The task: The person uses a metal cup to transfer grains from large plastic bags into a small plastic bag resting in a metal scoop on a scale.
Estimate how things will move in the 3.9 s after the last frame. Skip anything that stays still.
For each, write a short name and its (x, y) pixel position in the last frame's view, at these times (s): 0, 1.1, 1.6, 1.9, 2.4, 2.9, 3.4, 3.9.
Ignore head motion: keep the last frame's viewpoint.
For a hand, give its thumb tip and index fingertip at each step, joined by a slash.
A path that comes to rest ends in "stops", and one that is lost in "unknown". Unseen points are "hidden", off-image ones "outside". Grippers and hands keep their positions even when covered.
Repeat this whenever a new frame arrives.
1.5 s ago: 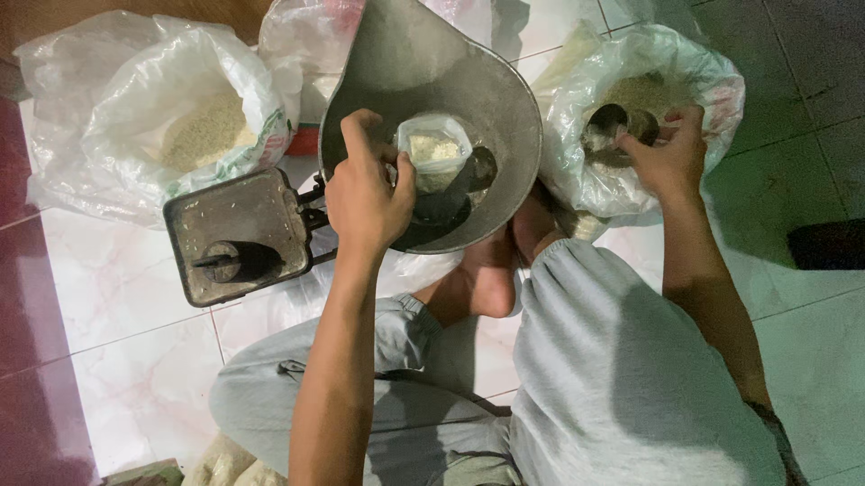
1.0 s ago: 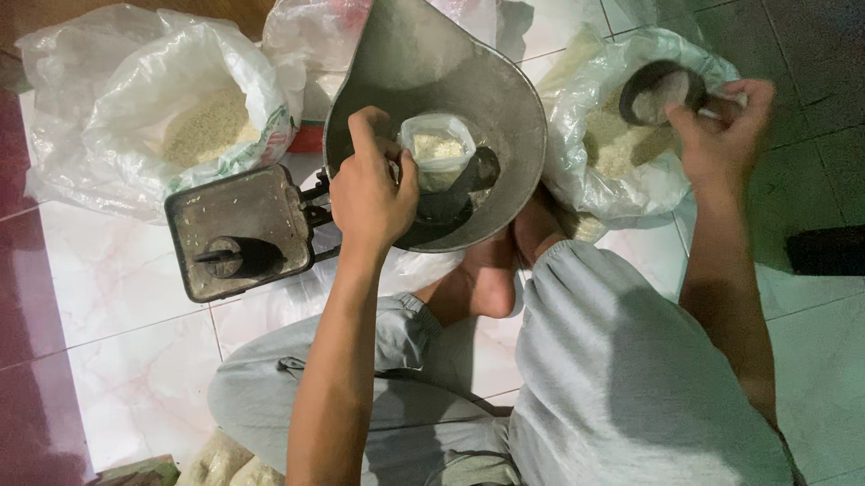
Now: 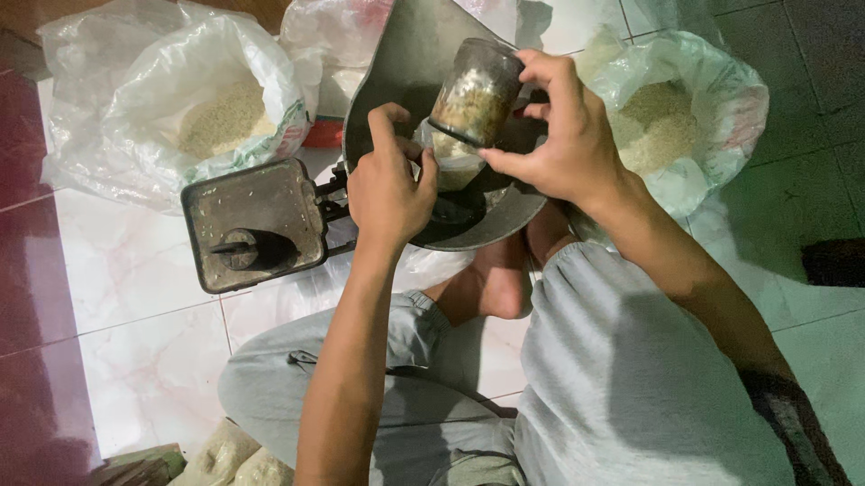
rusty metal cup: (477, 92) (684, 44) (664, 120) (652, 121) (635, 128) (673, 121) (675, 111) (642, 125)
right hand: (482, 155)/(527, 81) (702, 74)/(775, 52) (649, 137)/(698, 108) (636, 140)/(681, 112) (619, 142)/(665, 120) (684, 130)/(723, 115) (670, 114)/(725, 104) (626, 139)/(674, 108)

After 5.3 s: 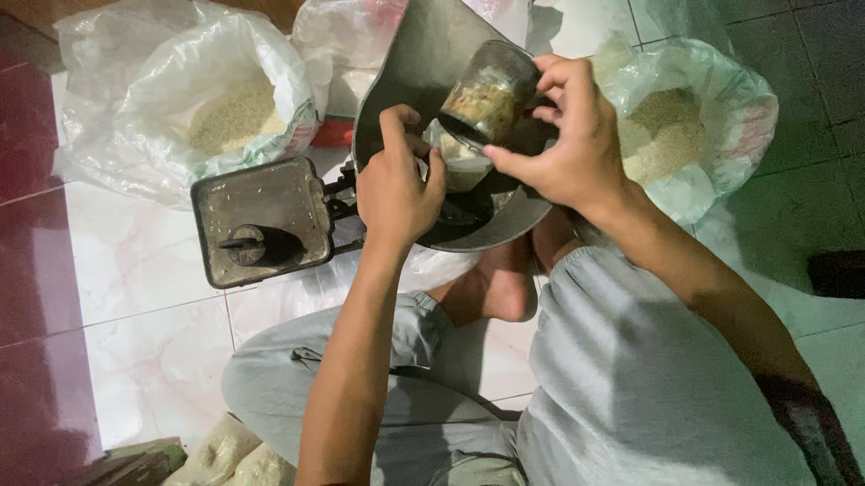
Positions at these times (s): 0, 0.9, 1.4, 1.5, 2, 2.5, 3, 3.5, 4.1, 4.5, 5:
rusty metal cup: (488, 93) (520, 82) (708, 103) (690, 119) (661, 123) (648, 133) (660, 126) (694, 89) (482, 99) (475, 110) (492, 98)
left hand: (433, 153)/(413, 122) (431, 159)/(427, 134) (431, 160)/(435, 137) (432, 158)/(434, 138) (433, 159)/(433, 139) (427, 155)/(436, 138) (428, 158)/(432, 139) (433, 150)/(419, 128) stops
right hand: (489, 152)/(542, 88) (518, 147)/(590, 84) (702, 128)/(772, 114) (673, 141)/(742, 115) (644, 151)/(685, 114) (646, 137)/(692, 120) (664, 140)/(716, 120) (711, 117)/(775, 94) (488, 158)/(530, 80) (487, 161)/(521, 110) (494, 156)/(537, 96)

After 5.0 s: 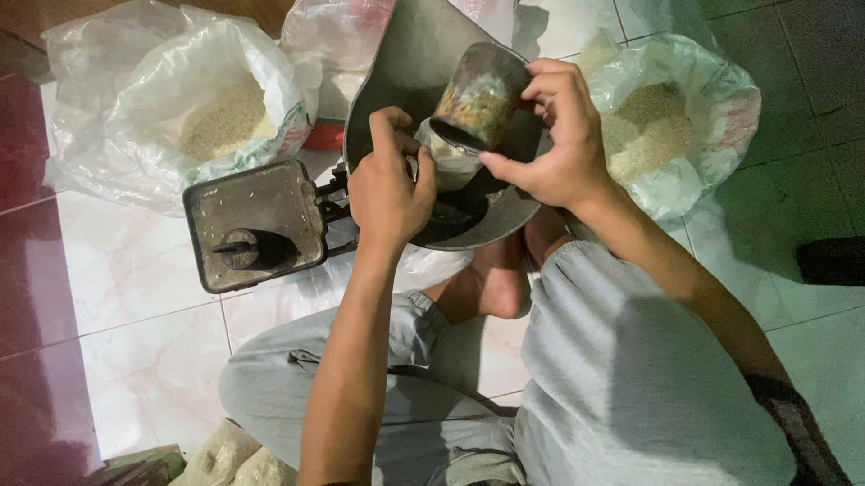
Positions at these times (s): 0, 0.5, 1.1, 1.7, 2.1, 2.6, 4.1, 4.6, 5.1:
rusty metal cup: (480, 97) (708, 82) (642, 127) (627, 129) (640, 127) (677, 114) (468, 106) (652, 47) (657, 132)
right hand: (483, 154)/(524, 94) (712, 116)/(749, 117) (629, 149)/(661, 129) (611, 151)/(653, 126) (629, 146)/(675, 130) (679, 132)/(724, 119) (487, 156)/(522, 109) (651, 95)/(731, 71) (640, 157)/(694, 119)

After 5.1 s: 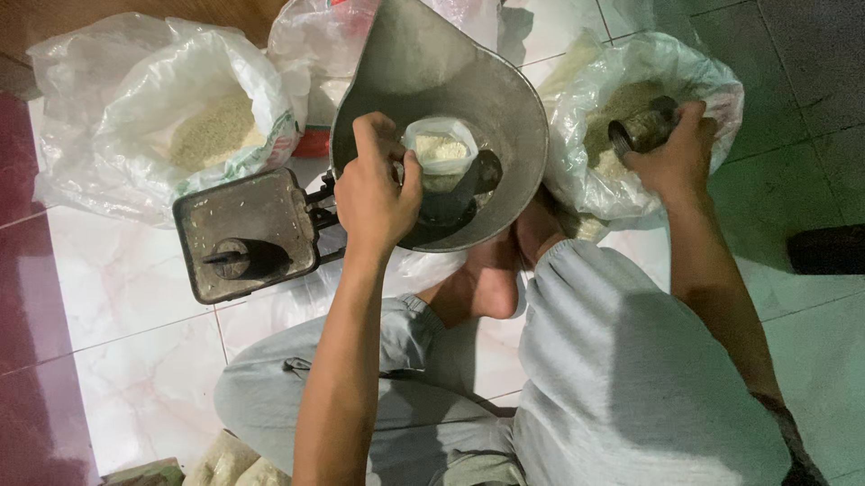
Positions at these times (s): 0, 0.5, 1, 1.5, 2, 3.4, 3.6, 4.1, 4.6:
rusty metal cup: (642, 128) (626, 133) (623, 132) (640, 80) (466, 91) (653, 90) (629, 122) (615, 132) (620, 129)
right hand: (626, 153)/(677, 114) (613, 148)/(658, 118) (628, 134)/(669, 121) (657, 104)/(714, 75) (467, 150)/(518, 73) (654, 118)/(704, 108) (621, 142)/(667, 114) (603, 146)/(641, 119) (627, 126)/(664, 124)

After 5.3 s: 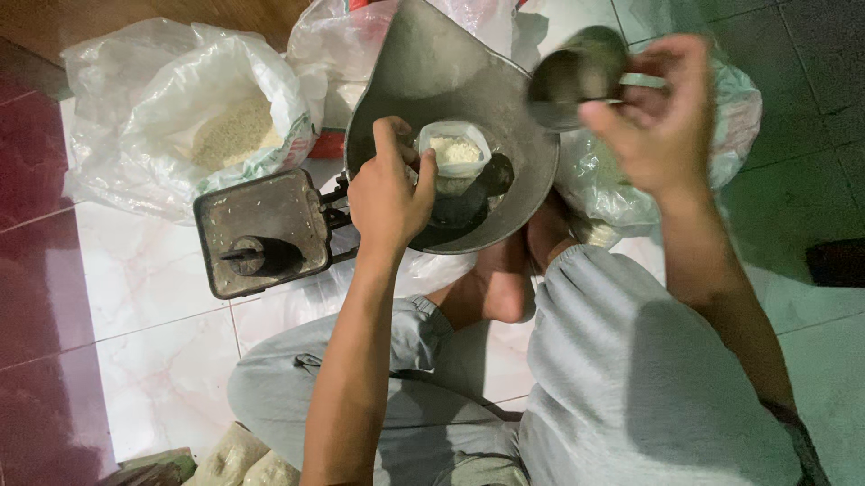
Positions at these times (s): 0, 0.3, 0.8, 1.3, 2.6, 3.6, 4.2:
rusty metal cup: (577, 78) (479, 98) (476, 109) (669, 69) (648, 131) (462, 113) (562, 66)
right hand: (587, 106)/(647, 53) (479, 161)/(523, 77) (486, 163)/(521, 110) (670, 107)/(719, 91) (651, 139)/(679, 142) (468, 166)/(506, 127) (553, 117)/(604, 97)

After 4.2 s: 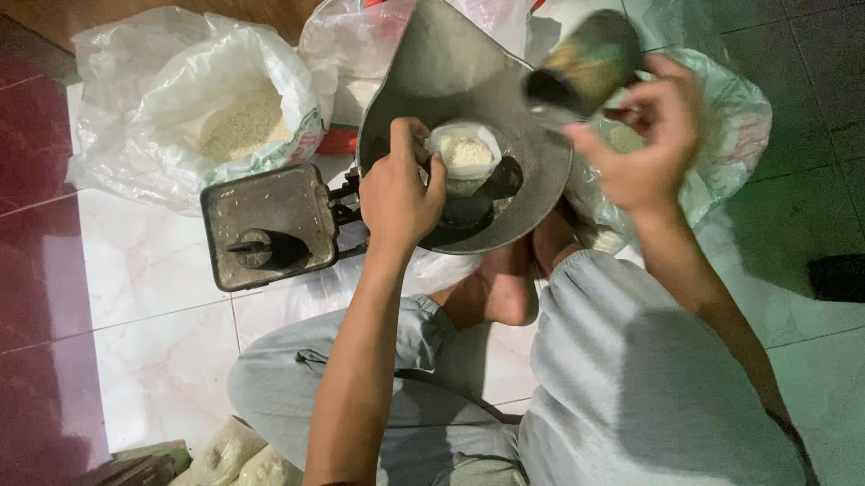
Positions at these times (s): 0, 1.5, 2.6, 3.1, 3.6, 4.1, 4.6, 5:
rusty metal cup: (584, 70) (684, 132) (684, 132) (684, 132) (684, 132) (676, 119) (656, 125) (651, 128)
left hand: (436, 159)/(421, 138) (410, 147)/(405, 133) (441, 171)/(455, 159) (442, 171)/(448, 134) (434, 158)/(444, 141) stops
right hand: (570, 121)/(621, 103) (487, 128)/(497, 146) (490, 143)/(504, 155) (494, 140)/(492, 125) (674, 117)/(671, 119) (650, 132)/(703, 116) (627, 146)/(665, 123) (628, 144)/(668, 121)

